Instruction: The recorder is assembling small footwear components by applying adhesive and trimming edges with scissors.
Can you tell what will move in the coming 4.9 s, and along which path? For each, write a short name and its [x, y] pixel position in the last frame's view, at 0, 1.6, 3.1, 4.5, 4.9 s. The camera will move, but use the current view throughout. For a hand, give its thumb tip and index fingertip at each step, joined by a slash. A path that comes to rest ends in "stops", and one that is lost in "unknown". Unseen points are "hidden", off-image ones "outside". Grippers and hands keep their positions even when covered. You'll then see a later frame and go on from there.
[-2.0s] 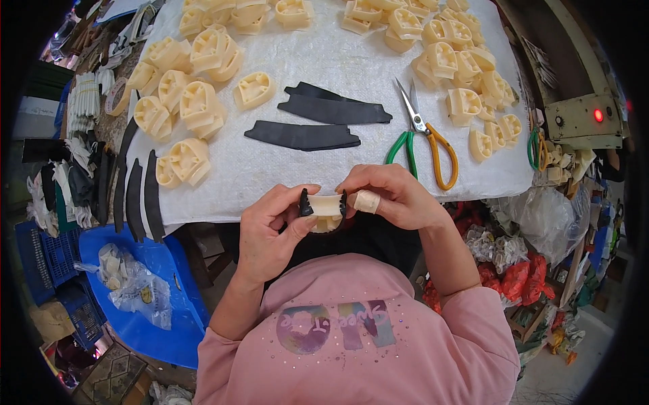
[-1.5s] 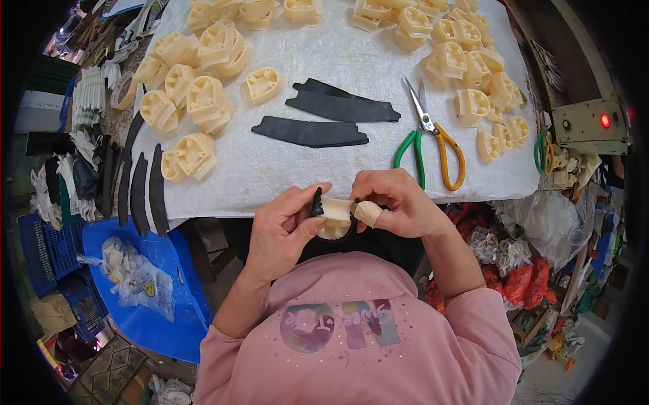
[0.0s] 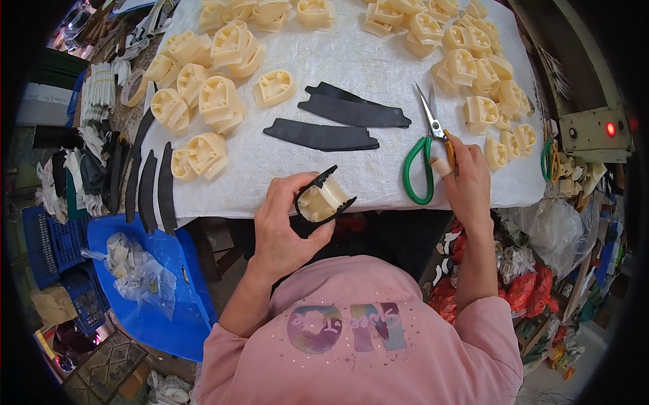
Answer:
cream plastic heel with black wrap: [322, 199] [313, 205] [299, 194] [314, 208] [307, 204]
scissors with green and yellow handles: [437, 135] [379, 242] [415, 221] [403, 220] [422, 201]
left hand: [324, 220]/[311, 176] [310, 221]/[303, 187] [300, 218]/[285, 172] [306, 235]/[317, 188] [304, 230]/[307, 182]
right hand: [440, 165]/[452, 137] [380, 267]/[370, 228] [406, 253]/[413, 204] [431, 215]/[415, 199] [433, 215]/[430, 182]

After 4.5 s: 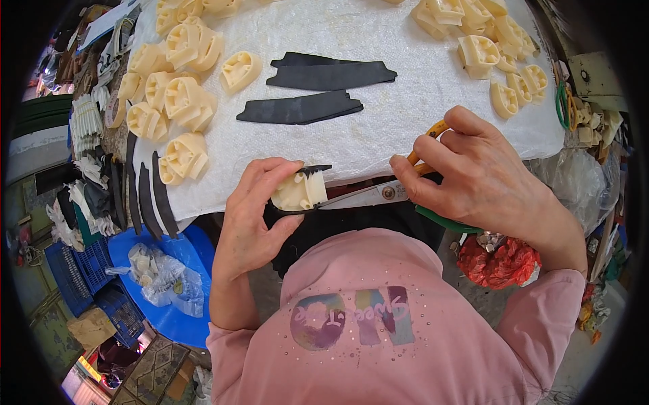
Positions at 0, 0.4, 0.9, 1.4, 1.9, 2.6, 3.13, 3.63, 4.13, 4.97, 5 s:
cream plastic heel with black wrap: [299, 189] [293, 185] [346, 153] [341, 154] [336, 160] [295, 187] hidden hidden hidden hidden hidden
scissors with green and yellow handles: [396, 191] [417, 165] [465, 96] [445, 120] [430, 100] [434, 55] [423, 63] stops
black curved strip: hidden hidden hidden hidden hidden hidden hidden hidden [304, 91] [303, 116] [303, 116]
black curved strip: [331, 76] [331, 76] [331, 76] [331, 76] [331, 76] [331, 76] [331, 76] [317, 81] [296, 86] [297, 108] [297, 109]
left hand: [297, 219]/[297, 167] [294, 214]/[288, 162] [337, 183]/[342, 132] [331, 178]/[341, 131] [328, 180]/[339, 132] [295, 202]/[273, 166] [210, 265]/[205, 262] [211, 200]/[205, 188] [324, 108]/[321, 110] [314, 134]/[320, 128] [312, 134]/[319, 130]
right hand: [433, 180]/[410, 164] [438, 179]/[426, 141] [471, 156]/[436, 90] [433, 157]/[433, 96] [403, 127]/[407, 74] [444, 100]/[447, 54] [349, 101]/[343, 84] [357, 78]/[339, 73] [356, 104]/[331, 88] [353, 134]/[328, 120] [354, 131]/[329, 117]

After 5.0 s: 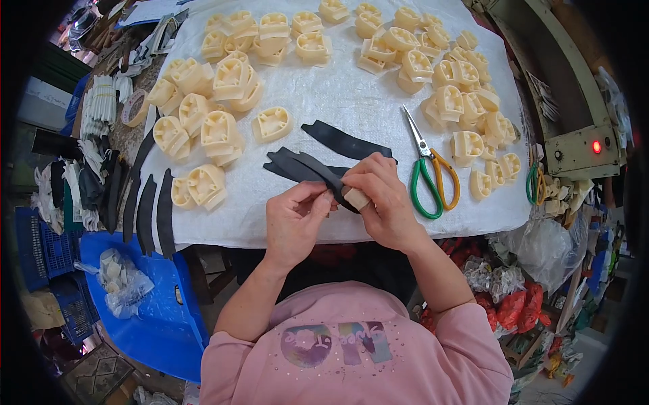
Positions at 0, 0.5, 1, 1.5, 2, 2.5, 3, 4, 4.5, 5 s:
cream plastic heel block: [271, 124] [271, 124] [271, 124] [271, 124] [273, 122] [299, 82] [352, 206] [332, 231] [330, 216] [330, 209]
black curved strip: [322, 177] [316, 207] [257, 217] [282, 207] [252, 206] [243, 207] [268, 202] [278, 212] [289, 205] [310, 207]
black curved strip: [324, 172] [421, 140] [328, 194] stops
left hand: [327, 194]/[332, 191] [286, 213]/[287, 218] [233, 228]/[233, 214] [270, 212]/[277, 190] [241, 207]/[263, 189] [237, 215]/[244, 188] [262, 208]/[276, 182] [286, 216]/[319, 195] [268, 214]/[287, 194] [302, 213]/[312, 199]
right hand: [359, 197]/[346, 183] [429, 152]/[427, 139] [353, 209]/[345, 199] [316, 215]/[305, 202] [297, 121]/[268, 108] [312, 90]/[303, 62] [354, 213]/[366, 173] [345, 222]/[343, 218] [342, 224]/[340, 209] [351, 227]/[337, 211]

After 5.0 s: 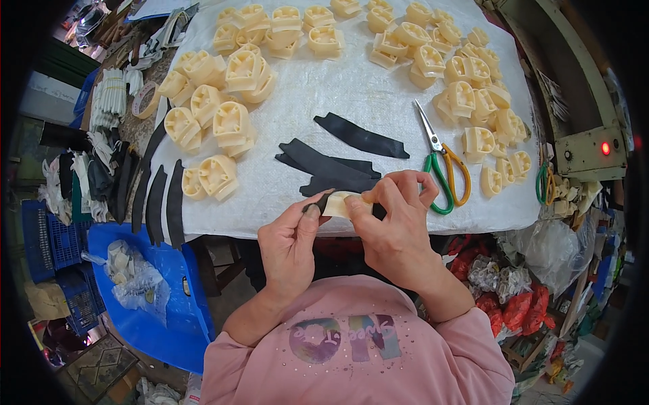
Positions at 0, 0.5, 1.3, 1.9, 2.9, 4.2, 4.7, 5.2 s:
cream plastic heel block: [343, 205] [353, 203] [343, 224] [356, 219] [341, 222] [350, 223] [360, 236] [361, 226]
black curved strip: [322, 202] [328, 204] [336, 208] [335, 216] [322, 206] [340, 208] [341, 217] [342, 226]
left hand: [314, 208]/[324, 195] [327, 215]/[331, 195] [338, 224]/[358, 200] [335, 229]/[334, 212] [335, 240]/[328, 236] [343, 238]/[346, 234] [349, 252]/[349, 251] [356, 228]/[347, 219]
right hand: [363, 223]/[350, 207] [365, 225]/[354, 209] [359, 236]/[350, 229] [364, 229]/[354, 209] [350, 242]/[345, 233] [380, 231]/[365, 209] [360, 233]/[349, 202] [367, 221]/[367, 206]

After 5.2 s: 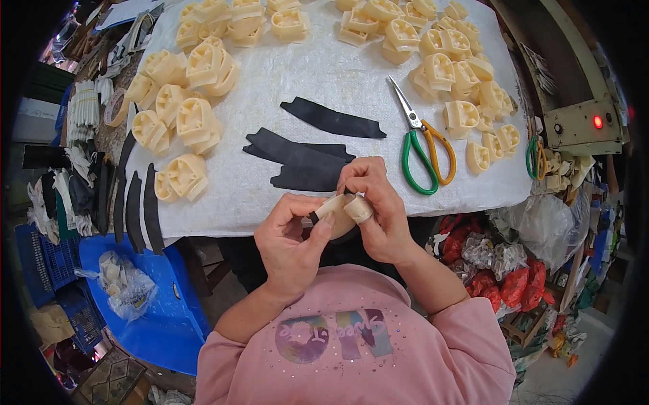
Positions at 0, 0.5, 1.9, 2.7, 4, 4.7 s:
cream plastic heel block: [335, 215] [337, 214] [327, 236] [321, 225] [321, 203] [330, 220]
black curved strip: [316, 216] [354, 210] [326, 209] [301, 204] [321, 196] [322, 239]
left hand: [331, 216]/[321, 208] [335, 216]/[325, 211] [287, 208]/[323, 173] [307, 208]/[307, 175] [326, 234]/[302, 168] [337, 231]/[329, 192]
right hand: [344, 208]/[342, 192] [361, 211]/[353, 187] [334, 196]/[311, 201] [333, 227]/[312, 196] [322, 223]/[321, 184] [339, 197]/[339, 197]

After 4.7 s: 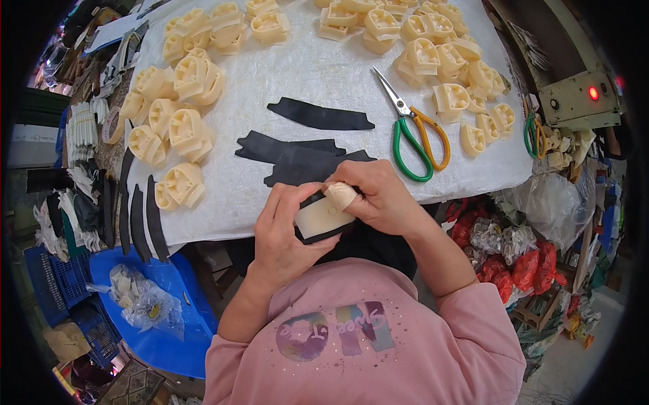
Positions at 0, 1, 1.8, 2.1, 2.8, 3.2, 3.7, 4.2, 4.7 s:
scissors with green and yellow handles: [405, 112] [405, 112] [405, 112] [405, 112] [405, 112] [405, 112] [406, 112] [363, 240] [353, 244]
cream plastic heel block: [322, 216] [309, 206] [295, 195] [283, 190] [302, 204] [301, 211] [290, 211] [275, 214] [278, 219]
black curved strip: [316, 235] [304, 177] [290, 166] [273, 165] [289, 180] [279, 193] [266, 203] [257, 225] [271, 199]
left hand: [331, 226]/[317, 188] [282, 200]/[310, 161] [260, 188]/[300, 160] [253, 185]/[281, 160] [263, 204]/[298, 172] [288, 237]/[293, 170] [305, 243]/[281, 186] [295, 228]/[258, 199] [301, 229]/[265, 205]
right hand: [329, 192]/[330, 192] [341, 185]/[323, 170] [344, 198]/[327, 161] [342, 209]/[330, 172] [326, 212]/[323, 209] [350, 206]/[354, 187] [422, 156]/[424, 121] [361, 272]/[352, 223] [353, 270]/[342, 229]

